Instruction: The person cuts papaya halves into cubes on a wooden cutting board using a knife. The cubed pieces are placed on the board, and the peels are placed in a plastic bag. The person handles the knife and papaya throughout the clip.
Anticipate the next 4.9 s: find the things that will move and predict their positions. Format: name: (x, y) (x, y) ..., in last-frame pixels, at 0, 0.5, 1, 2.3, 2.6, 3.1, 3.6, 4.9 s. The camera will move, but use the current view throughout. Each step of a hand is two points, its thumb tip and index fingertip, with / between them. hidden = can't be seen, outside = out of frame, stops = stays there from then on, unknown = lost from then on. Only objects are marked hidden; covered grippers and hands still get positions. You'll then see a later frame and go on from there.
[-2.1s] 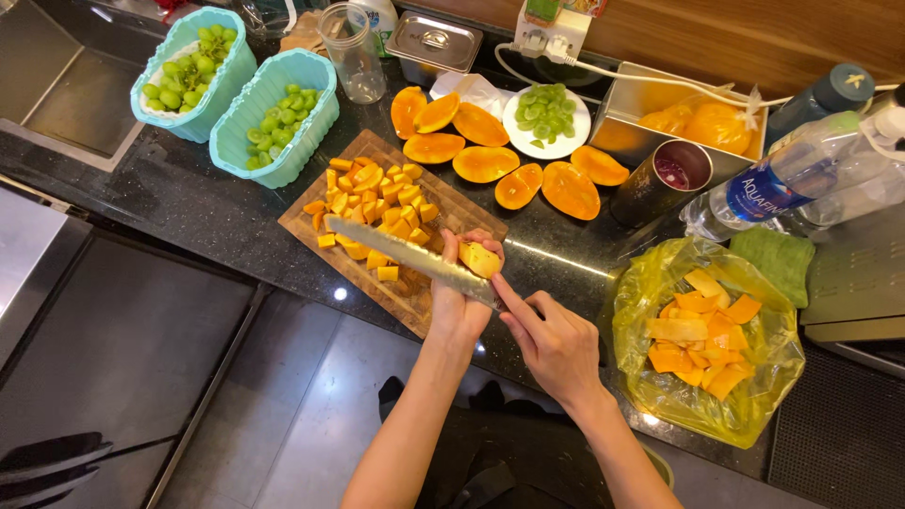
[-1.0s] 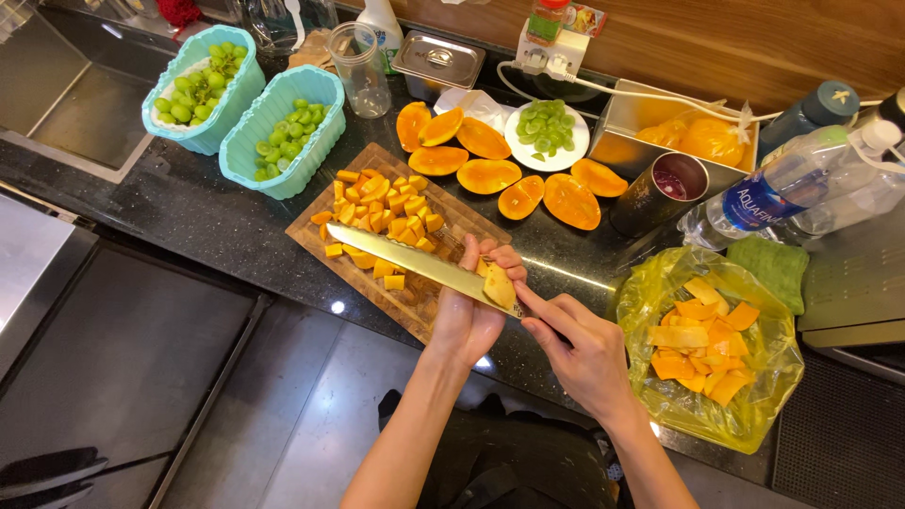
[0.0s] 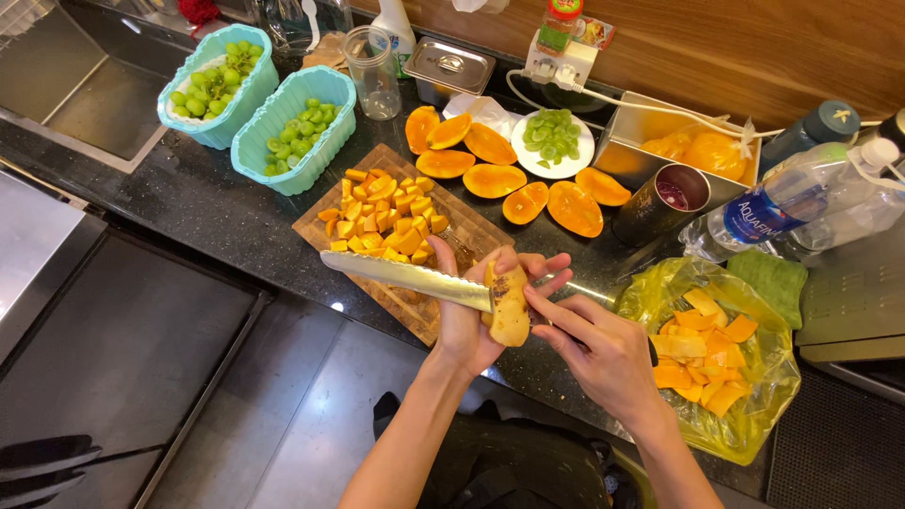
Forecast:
serrated knife with black handle: (460, 290) (456, 281) (457, 296) (469, 317) (585, 400) (716, 374) (721, 349) (582, 307)
papaya slice: (506, 304) (500, 309) (476, 329) (438, 266) hidden hidden hidden hidden
strip of papaya peel: hidden hidden (493, 336) (477, 341) (574, 359) hidden hidden hidden
small papaya end piece: hidden (478, 265) (478, 265) (478, 265) (478, 265) (501, 280) hidden hidden
left hand: (421, 235)/(497, 279) (425, 238)/(497, 291) (478, 333)/(485, 318) (434, 280)/(430, 265) (455, 277)/(457, 259) (509, 285)/(507, 264) (554, 263)/(557, 242) (542, 227)/(550, 175)
right hand: (533, 333)/(527, 287) (534, 324)/(528, 275) (510, 339)/(509, 320) (495, 353)/(493, 348) (600, 389)/(591, 380) (730, 388)/(701, 400) (713, 374)/(701, 372) (555, 330)/(590, 319)

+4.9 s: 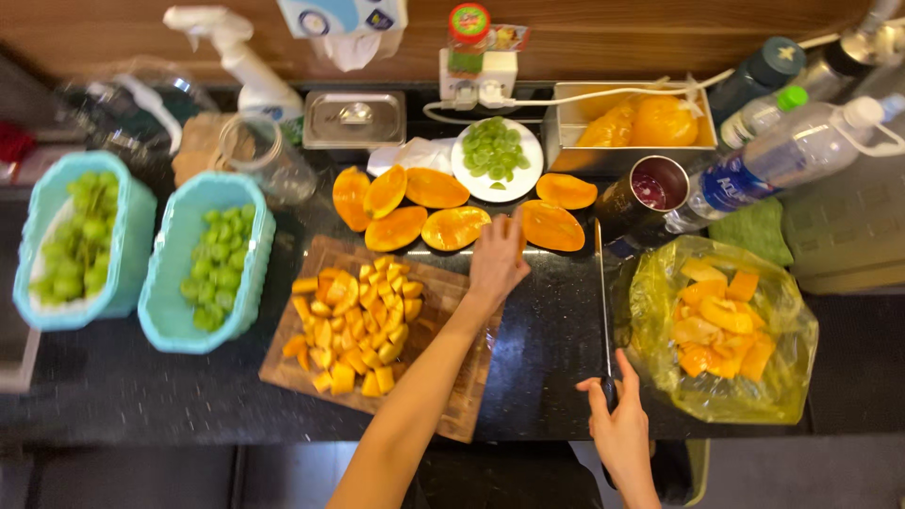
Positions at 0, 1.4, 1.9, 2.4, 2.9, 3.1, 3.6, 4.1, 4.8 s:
serrated knife with black handle: (605, 346) (515, 351) (517, 366) (502, 357) (496, 355) (498, 353) (513, 369) (507, 387) (506, 382)
papaya half: (509, 230) (450, 337) (451, 343) (451, 342) (447, 342) (450, 343) (436, 354) (445, 349) (446, 349)
left hand: (523, 262)/(513, 209) (465, 361)/(434, 323) (463, 365)/(434, 332) (467, 362)/(434, 332) (467, 361)/(431, 331) (468, 363)/(433, 331) (451, 376)/(412, 351) (457, 376)/(421, 353) (457, 376)/(424, 349)
right hand: (590, 385)/(617, 354) (539, 374)/(559, 376) (548, 392)/(570, 394) (531, 380)/(557, 385) (525, 377)/(550, 383) (526, 378)/(551, 383) (550, 399)/(572, 400) (536, 412)/(561, 413) (538, 408)/(565, 409)

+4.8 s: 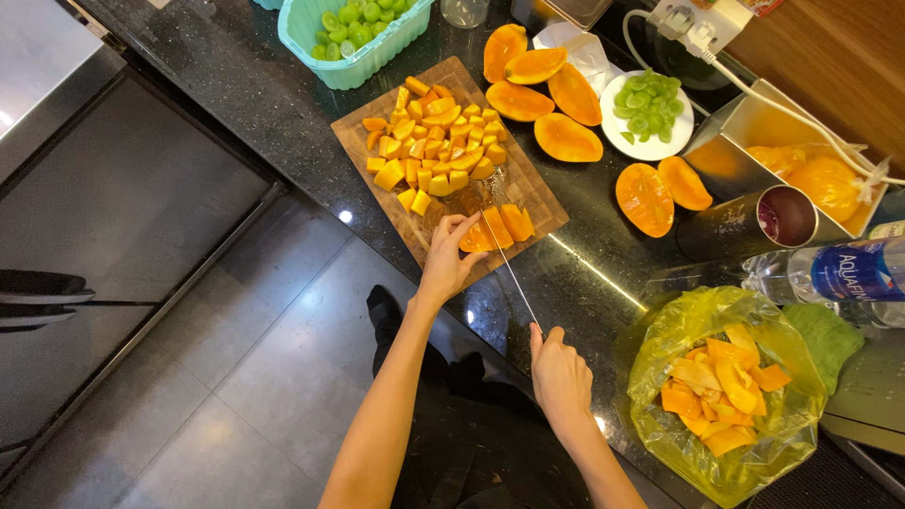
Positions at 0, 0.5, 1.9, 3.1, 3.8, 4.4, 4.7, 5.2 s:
serrated knife with black handle: (520, 293) (522, 294) (507, 297) (533, 314) (373, 191) (349, 129) (361, 130) (453, 147)
papaya end slice: hidden hidden (466, 237) (454, 252) (418, 182) (372, 145) (367, 152) (412, 146)
piece of papaya peel: hidden hidden hidden hidden hidden hidden (353, 162) (495, 256)
left hand: (485, 257)/(477, 214) (486, 258)/(477, 214) (472, 253)/(463, 217) (431, 213)/(462, 205) (322, 141)/(419, 114) (274, 96)/(379, 86) (291, 94)/(383, 99) (410, 123)/(429, 122)
right hand: (532, 329)/(551, 351) (534, 331)/(551, 353) (520, 330)/(538, 349) (536, 331)/(522, 287) (424, 255)/(427, 209) (375, 201)/(390, 149) (382, 195)/(393, 145) (444, 189)/(481, 158)

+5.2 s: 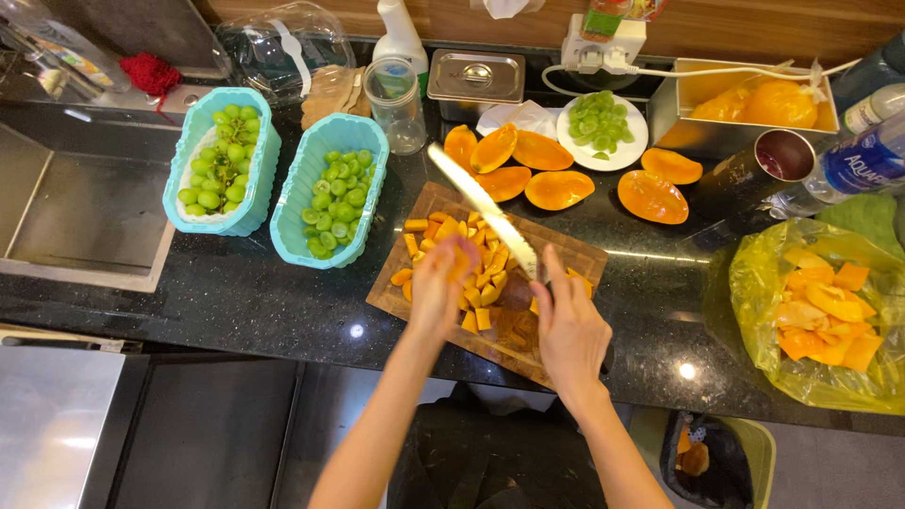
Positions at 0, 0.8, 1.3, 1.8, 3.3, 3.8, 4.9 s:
serrated knife with black handle: (520, 252) outside (758, 285) (688, 352) (731, 341) (670, 313) (606, 265)
papaya slice: (561, 296) (561, 296) (561, 296) (673, 317) (816, 364) (772, 354) (646, 289)
piece of papaya peel: (606, 313) (751, 310) hidden hidden hidden hidden hidden
strip of papaya peel: hidden hidden hidden hidden (808, 360) (773, 351) (643, 295)
left hand: (449, 246)/(459, 236) (745, 255)/(758, 266) (578, 310)/(532, 283) (626, 291)/(646, 296) (703, 318)/(801, 335) (676, 316)/(762, 323) (608, 278)/(643, 259)
right hand: (533, 287)/(549, 248) outside (774, 323)/(761, 304) (751, 369)/(743, 329) (820, 372)/(792, 329) (760, 354)/(722, 314) (669, 308)/(651, 276)

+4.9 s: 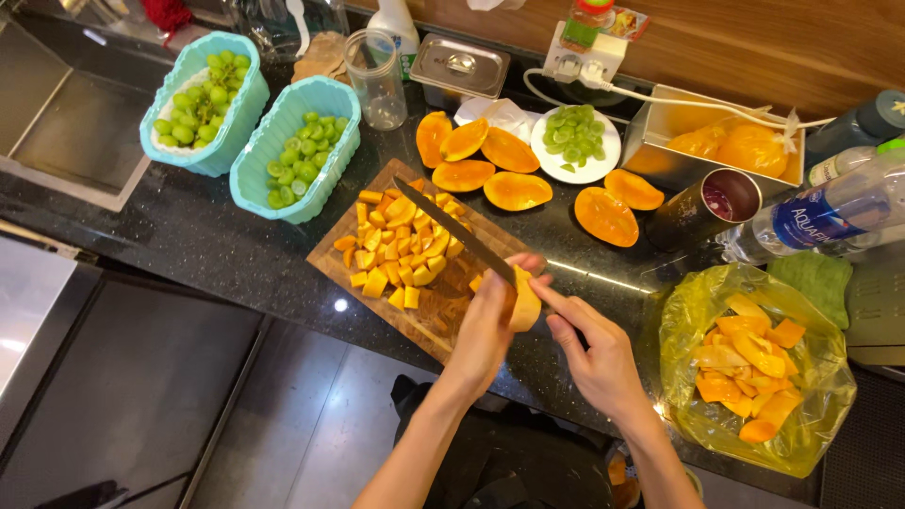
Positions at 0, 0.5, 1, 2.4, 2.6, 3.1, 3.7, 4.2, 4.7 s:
serrated knife with black handle: (498, 266) (702, 359) (539, 326) (544, 321) (517, 353) (526, 360) (520, 341) (519, 312) (506, 315)
papaya slice: (519, 294) (463, 295) (450, 295) stops
papaya slice: (493, 287) (493, 287) (493, 287) (507, 311) (529, 313) (553, 331) (568, 355) (553, 339) (496, 321)
strip of papaya peel: (526, 303) (693, 323) hidden hidden hidden hidden hidden hidden hidden
strip of papaya peel: hidden hidden hidden hidden hidden hidden (579, 361) (570, 343) (535, 337)
left hand: (488, 276)/(534, 268) (479, 303)/(470, 285) (458, 305)/(441, 294) (478, 279)/(493, 284) (492, 288)/(512, 295) (521, 294)/(534, 304) (475, 297)/(549, 331) (495, 294)/(566, 302) (507, 335)/(494, 317)
right hand: (546, 320)/(538, 285) (714, 355)/(701, 360) (565, 357)/(576, 372) (587, 350)/(577, 309) (574, 371)/(565, 333) (596, 379)/(590, 345) (603, 372)/(588, 334) (594, 349)/(584, 313) (558, 345)/(554, 323)

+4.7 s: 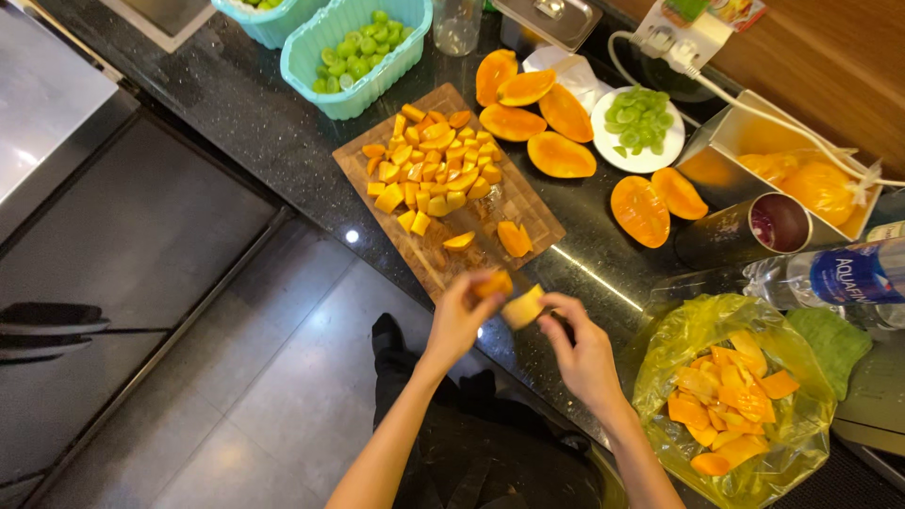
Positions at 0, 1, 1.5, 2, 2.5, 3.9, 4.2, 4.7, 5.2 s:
serrated knife with black handle: (502, 276) (506, 310) (741, 406) (554, 311) (561, 315) (506, 249) (510, 247) (521, 284) (513, 288)
papaya slice: (492, 284) (484, 247) (478, 251) (472, 254) (472, 254) (472, 254) (472, 254) hidden hidden
papaya slice: (511, 239) (511, 239) (519, 237) (574, 293) (581, 303) (527, 286) (505, 291) (497, 219) (501, 223)
strip of papaya peel: (523, 307) (514, 342) hidden hidden hidden hidden hidden hidden hidden
strip of papaya peel: hidden hidden hidden hidden hidden (537, 285) (522, 306) (520, 305) (510, 306)
left hand: (498, 300)/(491, 279) (474, 259)/(474, 246) (539, 255)/(514, 215) (537, 254)/(561, 273) (542, 260)/(566, 278) (511, 252)/(551, 246) (503, 301)/(514, 282) (499, 230)/(498, 210) (494, 228)/(496, 219)
right hand: (543, 321)/(546, 299) (534, 355)/(526, 349) (753, 433)/(692, 441) (592, 369)/(610, 326) (604, 373)/(618, 336) (565, 319)/(567, 281) (542, 313)/(549, 294) (532, 323)/(528, 318) (522, 321)/(522, 318)

